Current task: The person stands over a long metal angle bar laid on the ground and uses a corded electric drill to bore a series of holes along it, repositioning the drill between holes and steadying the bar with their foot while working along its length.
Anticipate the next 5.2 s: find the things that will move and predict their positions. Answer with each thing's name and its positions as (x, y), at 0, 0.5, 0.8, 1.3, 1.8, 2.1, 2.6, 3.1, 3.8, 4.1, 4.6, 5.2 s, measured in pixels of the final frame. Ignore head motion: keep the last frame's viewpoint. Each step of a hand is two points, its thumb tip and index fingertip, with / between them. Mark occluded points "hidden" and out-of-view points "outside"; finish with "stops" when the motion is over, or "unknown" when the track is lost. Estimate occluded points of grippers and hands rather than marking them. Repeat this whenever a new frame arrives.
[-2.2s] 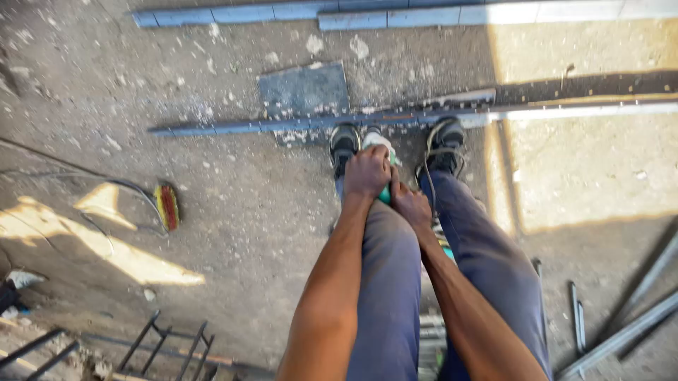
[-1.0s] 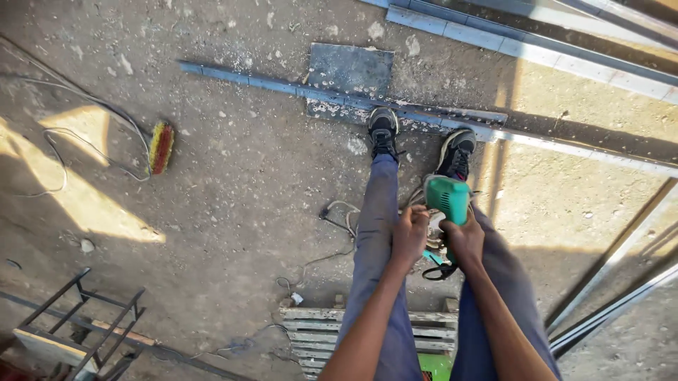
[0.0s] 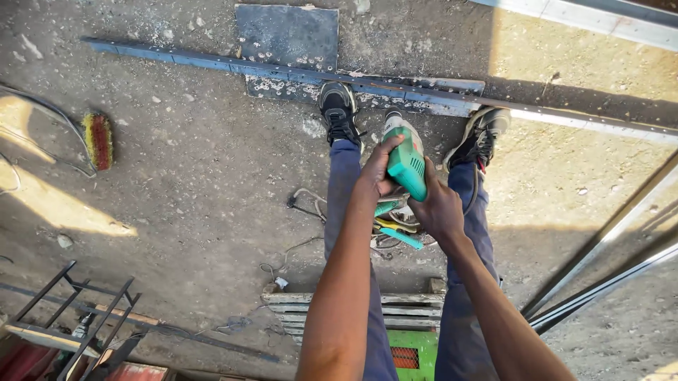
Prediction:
left hand: (412, 137)/(410, 141) (405, 128)/(397, 130) (402, 130)/(393, 130) (409, 126)/(392, 129) (410, 128)/(396, 128) (408, 126)/(394, 126) (409, 127)/(397, 129) (406, 123)/(406, 130) (398, 127)/(404, 135) (397, 131)/(403, 136) (400, 131)/(405, 137) (401, 132)/(397, 134)
right hand: (414, 198)/(427, 156) (407, 189)/(422, 149) (403, 187)/(420, 150) (410, 191)/(427, 153) (409, 188)/(426, 152) (408, 187)/(424, 149) (407, 188)/(425, 150) (402, 188)/(421, 146) (401, 192)/(417, 145) (399, 192)/(419, 146) (405, 195)/(420, 147) (408, 196)/(420, 147)

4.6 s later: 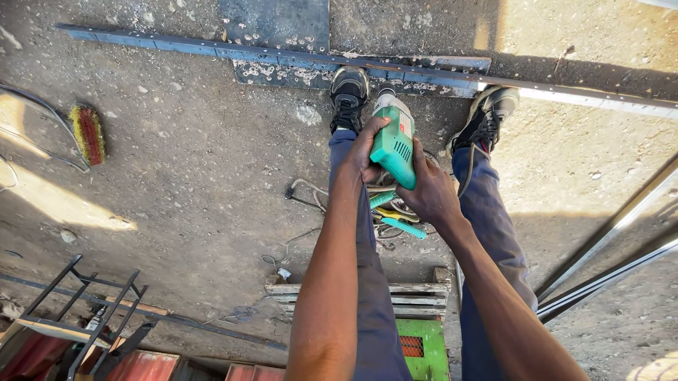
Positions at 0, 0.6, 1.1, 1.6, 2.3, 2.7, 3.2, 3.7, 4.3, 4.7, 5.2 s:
left hand: (396, 119)/(402, 125) (397, 120)/(393, 122) (390, 116)/(388, 120) (375, 139)/(380, 134) (385, 125)/(388, 124) (379, 124)/(383, 120) (397, 132)/(374, 127) (398, 129)/(377, 116) (393, 135)/(373, 121) (396, 136)/(376, 120) (389, 132)/(376, 120)

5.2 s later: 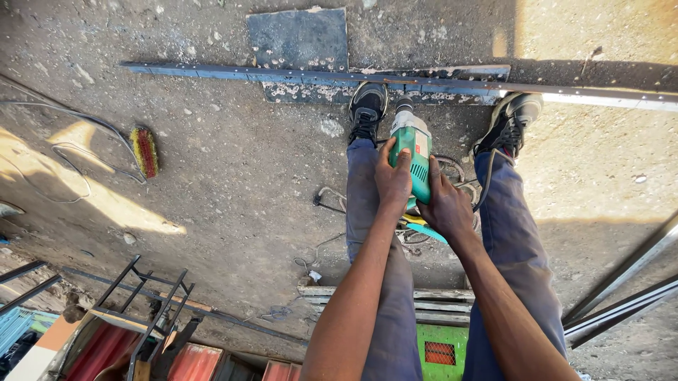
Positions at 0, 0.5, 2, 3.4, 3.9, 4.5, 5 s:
left hand: (404, 145)/(392, 134) (399, 136)/(393, 125) (399, 138)/(394, 126) (425, 150)/(422, 148) stops

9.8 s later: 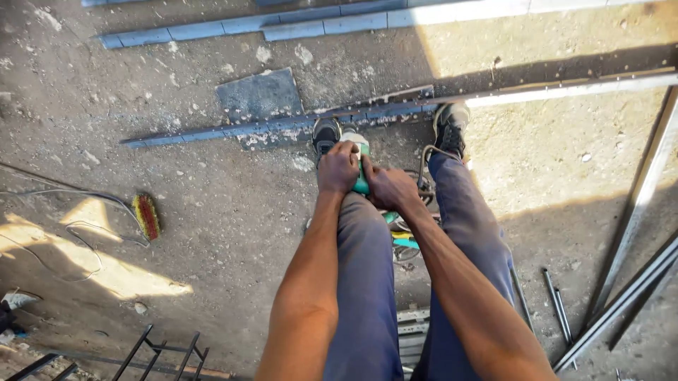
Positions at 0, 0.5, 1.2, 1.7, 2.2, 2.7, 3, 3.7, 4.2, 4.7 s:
green corded electric drill: (357, 160) (357, 161) (376, 199) (410, 194) (400, 165) (392, 157) stops
left hand: (352, 154)/(355, 154) (350, 155)/(353, 154) (359, 181)/(351, 177) (413, 176)/(413, 176) (402, 146)/(389, 148) (396, 136)/(381, 139) stops
right hand: (375, 194)/(364, 154) (377, 192)/(365, 154) (392, 240)/(394, 196) (422, 232)/(431, 190) (408, 198)/(419, 160) (402, 189)/(408, 151) stops

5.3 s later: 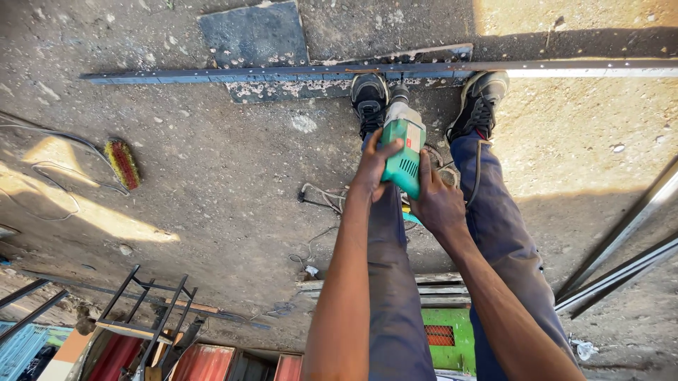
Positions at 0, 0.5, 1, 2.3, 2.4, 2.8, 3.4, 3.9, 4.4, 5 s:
green corded electric drill: (404, 146) (412, 146) (415, 140) (417, 138) (417, 137) (414, 134) (409, 132) (403, 142) (410, 134) (411, 139)
left hand: (410, 135)/(387, 126) (399, 147)/(392, 141) (426, 132)/(395, 129) (418, 130)/(392, 127) (418, 127)/(393, 125) (414, 139)/(421, 131) (402, 131)/(414, 126) (391, 135)/(392, 122) (417, 128)/(388, 121) (417, 135)/(391, 123)
right hand: (410, 191)/(423, 148) (424, 194)/(432, 154) (431, 190)/(438, 147) (432, 187)/(441, 138) (430, 187)/(439, 137) (433, 188)/(434, 137) (429, 187)/(427, 138) (420, 198)/(425, 149) (429, 185)/(434, 137) (427, 188)/(432, 143)

